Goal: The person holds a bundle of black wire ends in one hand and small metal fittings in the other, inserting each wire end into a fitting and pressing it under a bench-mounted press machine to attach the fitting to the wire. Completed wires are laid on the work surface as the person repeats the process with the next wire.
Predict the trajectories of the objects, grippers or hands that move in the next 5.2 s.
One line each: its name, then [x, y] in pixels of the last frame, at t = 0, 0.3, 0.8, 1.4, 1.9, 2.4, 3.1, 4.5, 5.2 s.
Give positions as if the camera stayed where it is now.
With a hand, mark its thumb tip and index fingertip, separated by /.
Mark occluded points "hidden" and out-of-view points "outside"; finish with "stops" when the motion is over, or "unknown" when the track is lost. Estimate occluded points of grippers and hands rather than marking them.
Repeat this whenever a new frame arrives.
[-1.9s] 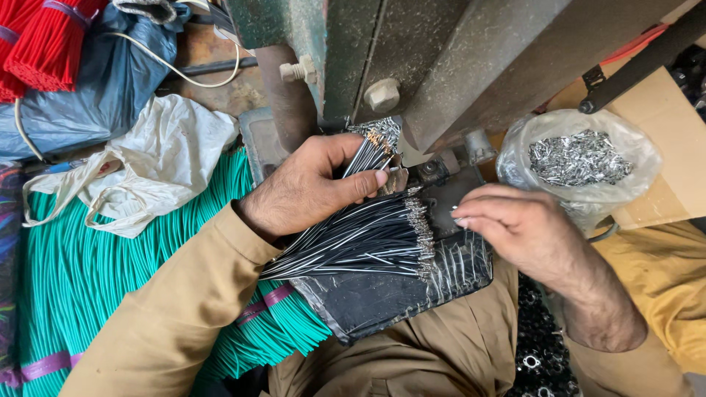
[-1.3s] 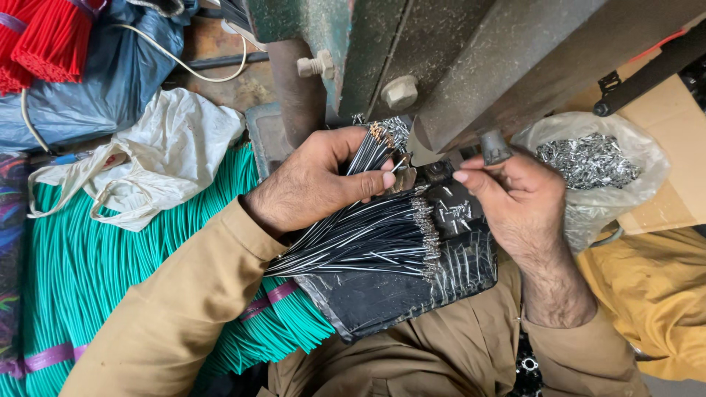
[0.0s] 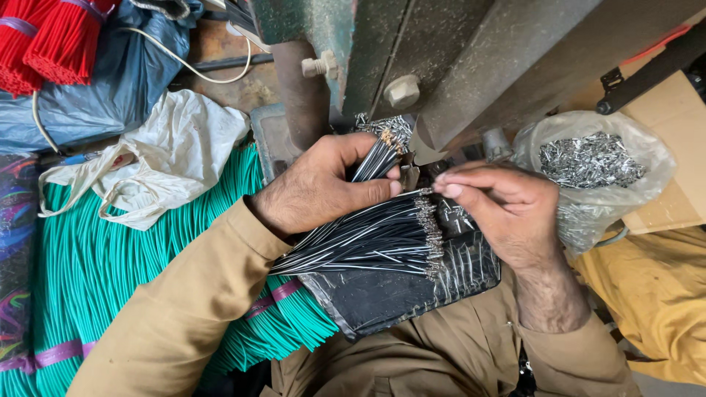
left hand: [400, 190]/[396, 180] [394, 186]/[394, 178] [391, 175]/[393, 171] [388, 173]/[386, 170] [394, 177]/[392, 176] [396, 175]/[398, 169] [389, 173]/[392, 169] [393, 177]/[399, 172] [399, 174]/[401, 166]
right hand: [451, 187]/[448, 176] [458, 194]/[459, 184] [437, 167]/[435, 164] [427, 171]/[425, 163] [457, 208]/[455, 197] [473, 195]/[471, 178] [439, 168]/[439, 164] [443, 171]/[439, 164] [426, 167]/[422, 160]

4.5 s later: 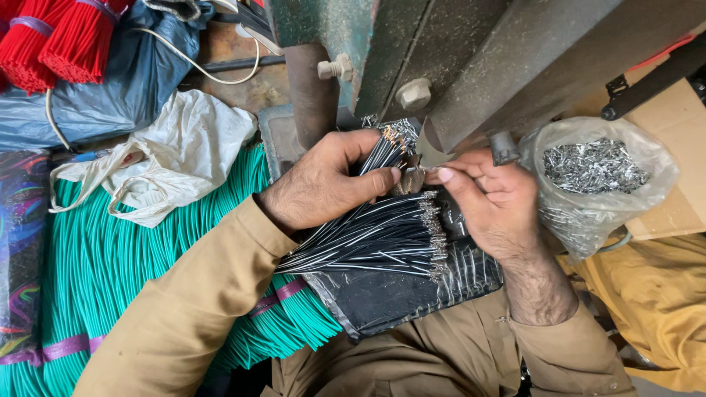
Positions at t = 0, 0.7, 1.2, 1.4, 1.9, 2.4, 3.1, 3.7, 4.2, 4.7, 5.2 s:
right hand: [448, 174]/[443, 167] [430, 170]/[427, 163] [430, 170]/[430, 166] [442, 191]/[440, 180] [460, 204]/[462, 193] [433, 170]/[432, 163] [445, 187]/[441, 178] [482, 205]/[481, 197] [438, 170]/[439, 166] [432, 171]/[431, 166] [432, 171]/[429, 166]

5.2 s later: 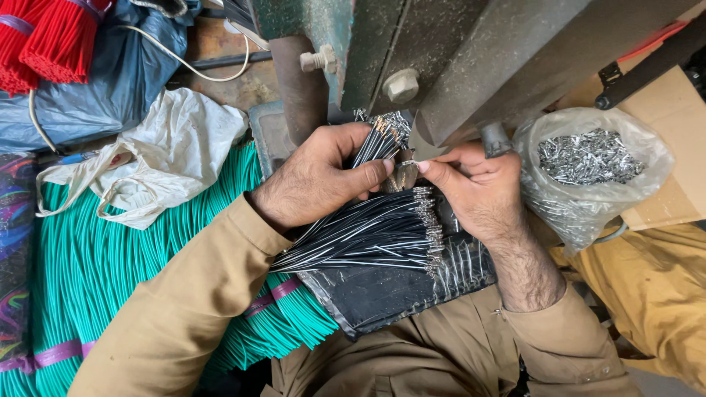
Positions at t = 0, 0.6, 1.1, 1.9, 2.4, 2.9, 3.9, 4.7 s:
right hand: [426, 165]/[423, 159] [478, 213]/[480, 202] [436, 164]/[434, 161] [455, 205]/[455, 190] [460, 182]/[460, 174] [429, 164]/[427, 159] [464, 210]/[461, 200] [464, 162]/[463, 155]

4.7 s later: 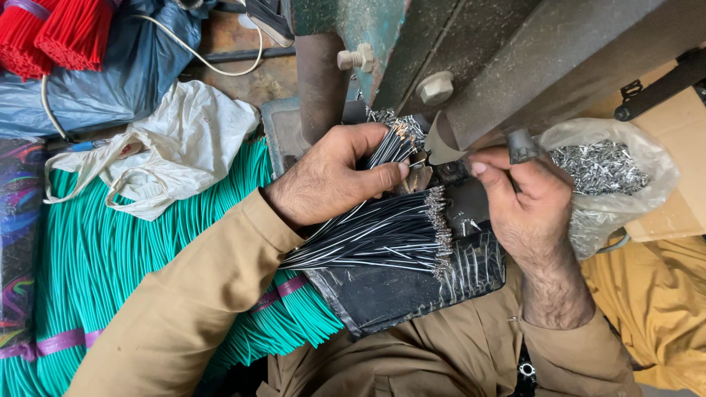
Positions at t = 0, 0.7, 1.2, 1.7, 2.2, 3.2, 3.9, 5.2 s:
left hand: [405, 172]/[406, 169] [401, 172]/[402, 168] [408, 176]/[407, 173] [407, 178]/[410, 173] [404, 174]/[405, 173] [405, 192]/[401, 177] [403, 171]/[401, 171] [406, 173]/[406, 167]
right hand: [474, 167]/[474, 160] [438, 167]/[440, 158] [465, 219]/[458, 207] [462, 213]/[462, 204] [462, 168]/[459, 164] [468, 203]/[465, 191] [454, 171]/[453, 166] [476, 189]/[473, 181]

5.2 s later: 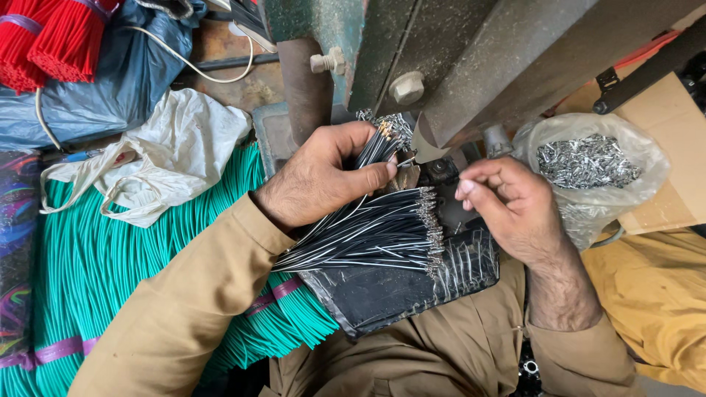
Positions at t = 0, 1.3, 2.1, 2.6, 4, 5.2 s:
right hand: [467, 186]/[463, 178] [466, 231]/[460, 221] [430, 166]/[429, 162] [428, 171]/[424, 166] [483, 224]/[471, 206] [431, 165]/[429, 156]

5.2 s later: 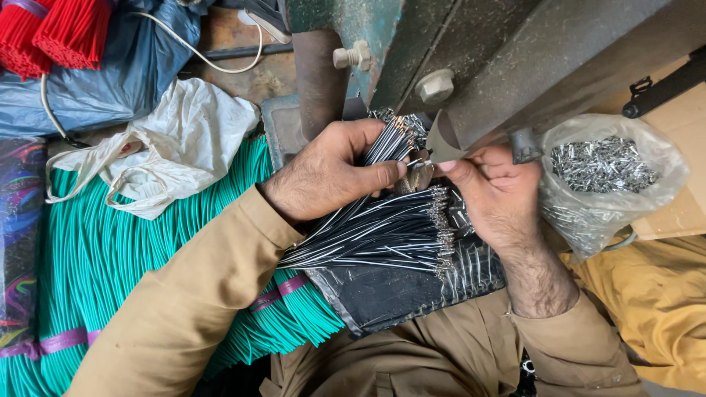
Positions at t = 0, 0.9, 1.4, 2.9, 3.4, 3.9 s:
right hand: [443, 164]/[441, 155] [464, 199]/[462, 187] [472, 171]/[469, 166] unknown

